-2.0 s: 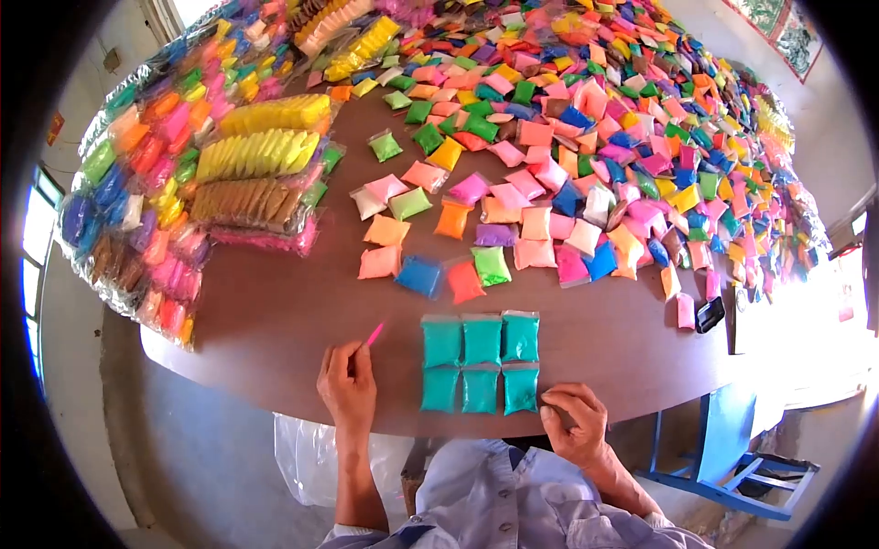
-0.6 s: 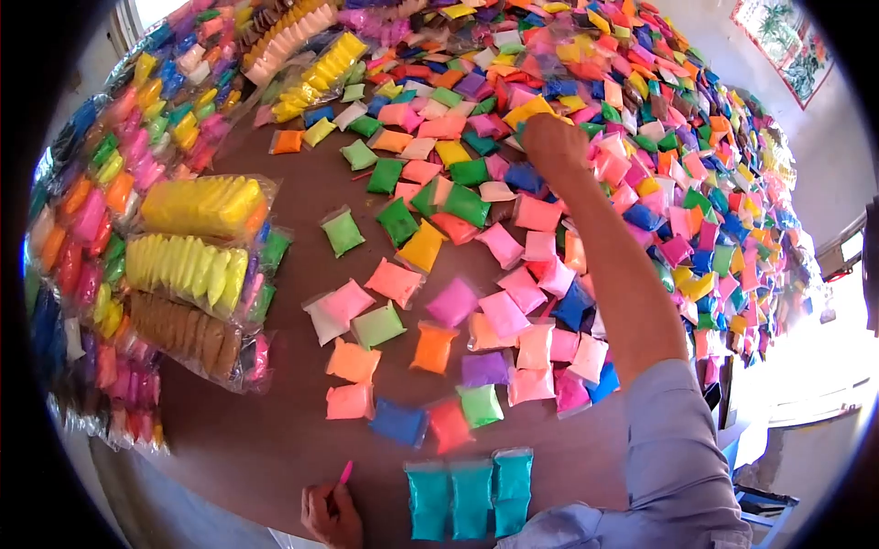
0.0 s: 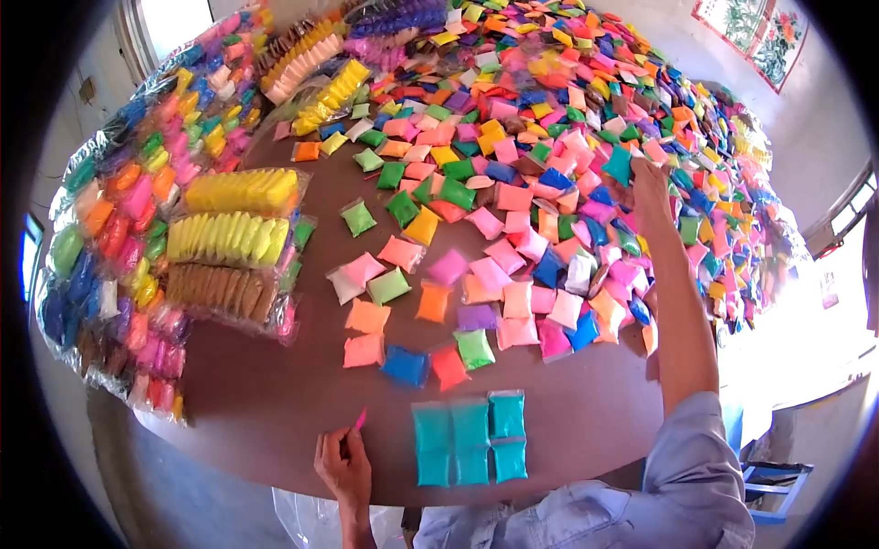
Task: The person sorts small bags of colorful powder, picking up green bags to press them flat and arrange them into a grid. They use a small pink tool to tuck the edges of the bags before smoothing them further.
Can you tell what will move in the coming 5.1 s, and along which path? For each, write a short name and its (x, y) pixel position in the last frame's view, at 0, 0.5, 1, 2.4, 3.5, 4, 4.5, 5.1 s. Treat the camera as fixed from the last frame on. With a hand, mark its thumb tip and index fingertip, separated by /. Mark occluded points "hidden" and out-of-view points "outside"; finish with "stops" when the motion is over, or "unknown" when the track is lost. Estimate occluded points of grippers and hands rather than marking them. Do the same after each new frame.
small pink plastic tool: (360, 421) (350, 416) (353, 433) stops
teal-green powder bag: (619, 165) (597, 358) (605, 405) (603, 441) (607, 436) stops
left hand: (350, 431)/(347, 431) (350, 432)/(349, 429) (359, 446)/(348, 439) (604, 433)/(590, 441) (609, 433)/(591, 445) (613, 436)/(593, 447) (612, 437)/(592, 446) (613, 437)/(599, 435)
right hand: (633, 157)/(618, 162) (620, 346)/(599, 338) (607, 403)/(603, 388) (619, 426)/(606, 431) (622, 426)/(612, 428) (632, 420)/(616, 427) (626, 419)/(614, 420) (629, 421)/(615, 417)

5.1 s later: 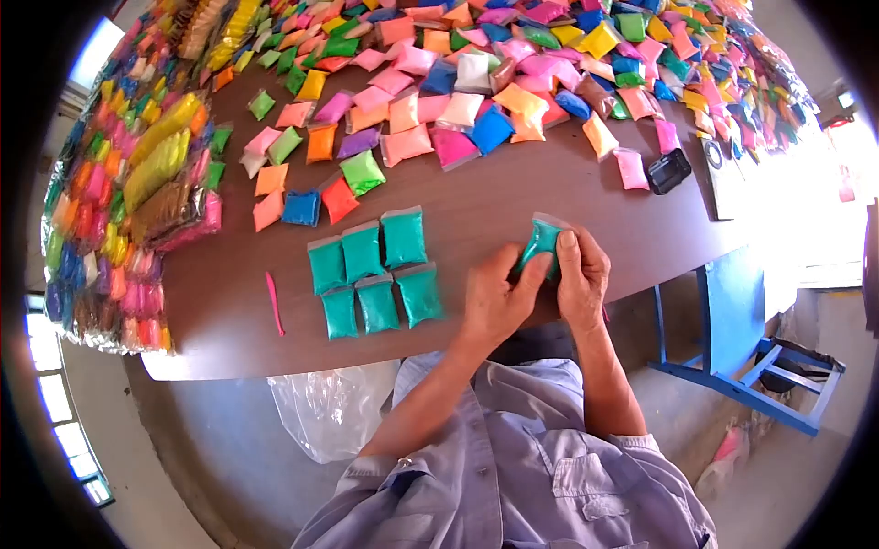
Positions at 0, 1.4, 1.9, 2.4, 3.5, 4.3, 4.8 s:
teal-green powder bag: (543, 247) (534, 259) (528, 258) (536, 256) (538, 245) (539, 253) (535, 257)
left hand: (546, 257)/(533, 259) (531, 248)/(527, 253) (518, 242)/(511, 251) (520, 248)/(514, 254) (534, 256)/(521, 258) (535, 250)/(530, 249) (536, 250)/(530, 254)
right hand: (567, 233)/(550, 230) (549, 243)/(536, 238) (545, 240)/(538, 250) (553, 235)/(545, 249) (559, 231)/(548, 247) (554, 241)/(546, 248) (552, 241)/(552, 259)

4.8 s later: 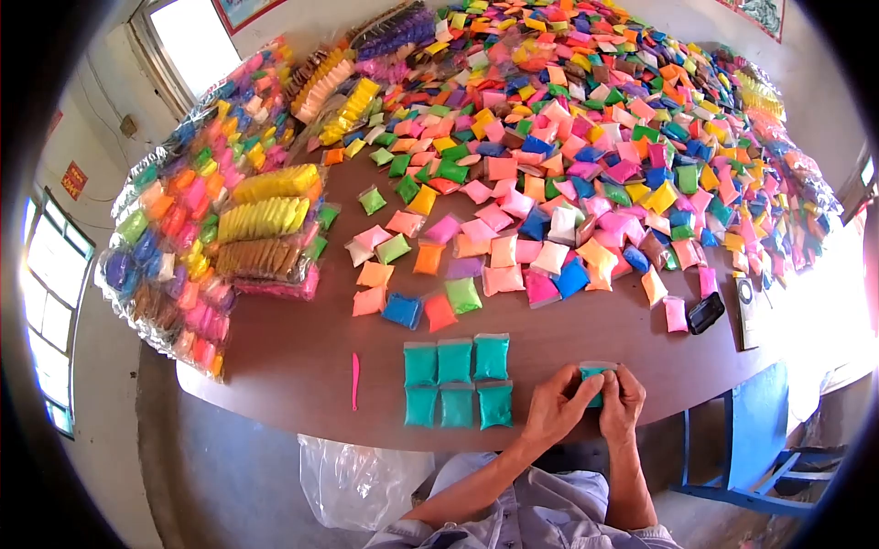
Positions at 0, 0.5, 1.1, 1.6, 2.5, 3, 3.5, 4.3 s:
right hand: (608, 372)/(605, 386) (607, 374)/(606, 387) (613, 370)/(607, 381) (614, 369)/(605, 372) (612, 369)/(603, 368) (608, 372)/(600, 378) (604, 373)/(604, 387) (607, 374)/(603, 375)

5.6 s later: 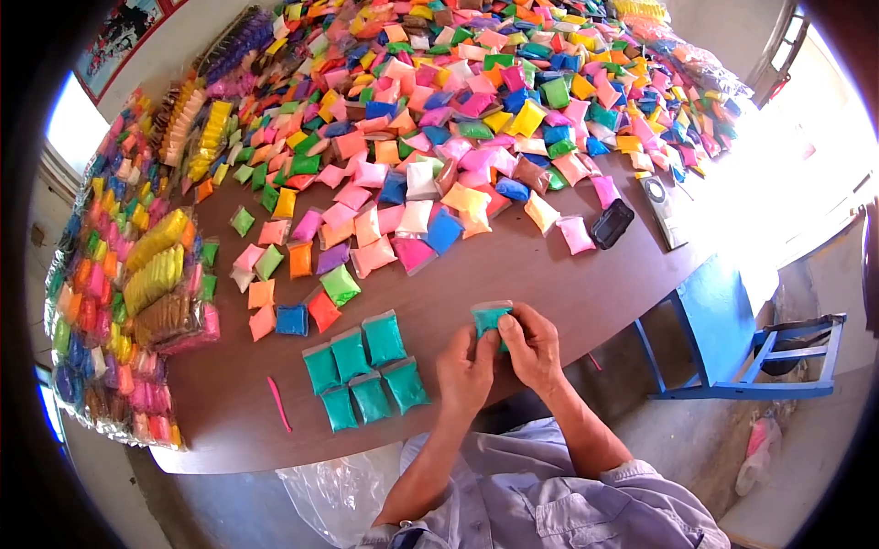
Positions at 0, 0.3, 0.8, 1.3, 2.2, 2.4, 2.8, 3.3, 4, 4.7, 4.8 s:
small pink plastic tool: (279, 402) (279, 402) (279, 402) (279, 402) (279, 402) (279, 402) (276, 396) (280, 393) (448, 360) (502, 312) (526, 332)
teal-green powder bag: (492, 324) (502, 321) (497, 325) (496, 334) (495, 338) (501, 338) (502, 336) (502, 334) (502, 334) (515, 339) (519, 335)
left hand: (493, 333)/(489, 334) (499, 334)/(494, 329) (494, 329)/(493, 324) (491, 327)/(490, 326) (484, 342)/(466, 320) (419, 400)/(399, 381) (280, 408)/(273, 407) (278, 405)/(274, 409) (431, 379)/(426, 371) (491, 318)/(486, 318) (515, 334)/(511, 333)
right hand: (504, 320)/(498, 315) (513, 315)/(508, 307) (506, 317)/(501, 311) (506, 321)/(504, 324) (504, 318)/(501, 313) (510, 325)/(510, 309) (515, 347)/(519, 323) (517, 356)/(513, 335) (523, 352)/(518, 341) (533, 359)/(527, 349) (533, 358)/(527, 349)

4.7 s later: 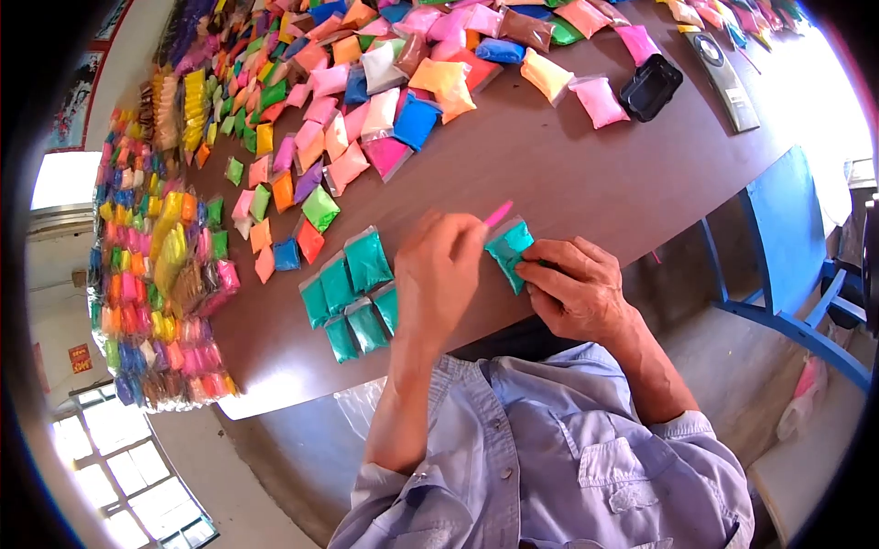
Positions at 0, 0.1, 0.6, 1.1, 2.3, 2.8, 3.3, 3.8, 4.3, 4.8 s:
small pink plastic tool: (494, 217) (527, 244) (515, 247) (504, 250) (531, 239) (522, 245) (487, 239) (275, 311) (270, 330) (269, 333)
teal-green powder bag: (512, 254) (517, 250) (519, 250) (514, 254) (528, 248) (526, 243) (527, 245) (528, 242) (346, 354) (338, 342)
left hand: (477, 228)/(471, 229) (509, 249)/(504, 247) (517, 248)/(511, 249) (491, 258)/(482, 260) (521, 252)/(512, 252) (505, 253)/(499, 253) (485, 253)/(479, 256) (278, 322)/(283, 324) (271, 339)/(278, 339) (270, 342)/(277, 343)
right hand: (541, 279)/(526, 270) (541, 280)/(526, 270) (542, 280)/(526, 272) (543, 280)/(527, 272) (553, 267)/(553, 246) (545, 267)/(546, 247) (539, 268)/(546, 251) (550, 271)/(534, 256) (358, 368)/(335, 366) (344, 368)/(325, 361)

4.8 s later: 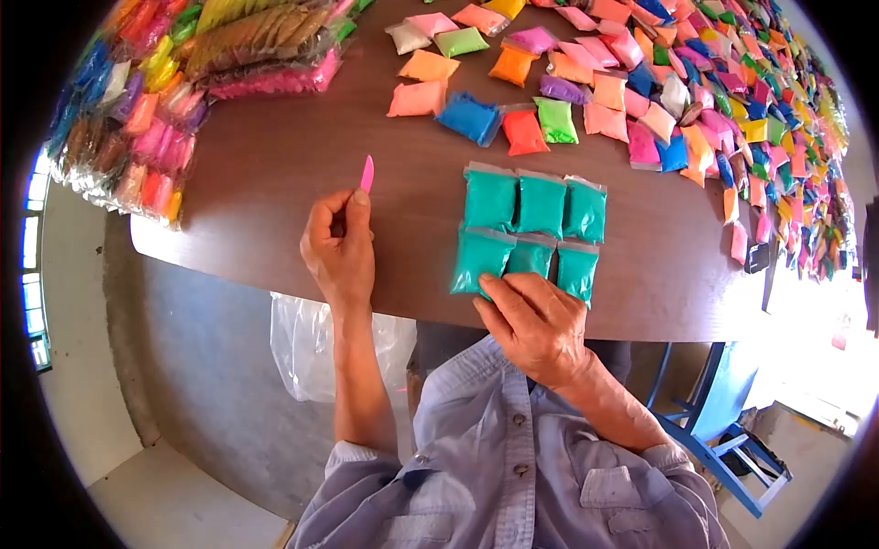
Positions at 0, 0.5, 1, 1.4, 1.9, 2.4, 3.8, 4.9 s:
small pink plastic tool: (365, 180) (367, 180) (370, 181) (371, 181) (366, 189) (372, 182) (384, 181) (398, 180)
teal-green powder bag: hidden hidden outside outside outside outside (720, 280) (719, 275)
left hand: (360, 193)/(360, 201) (360, 192)/(360, 200) (359, 197)/(359, 205) (359, 195)/(356, 202) (357, 200)/(355, 210) (362, 194)/(356, 204) (375, 193)/(371, 190) (392, 197)/(387, 196)
right hand: (488, 301)/(489, 280) (498, 312)/(506, 285) (624, 137)/(626, 121) outside outside outside (693, 256)/(675, 242) (685, 256)/(677, 252)

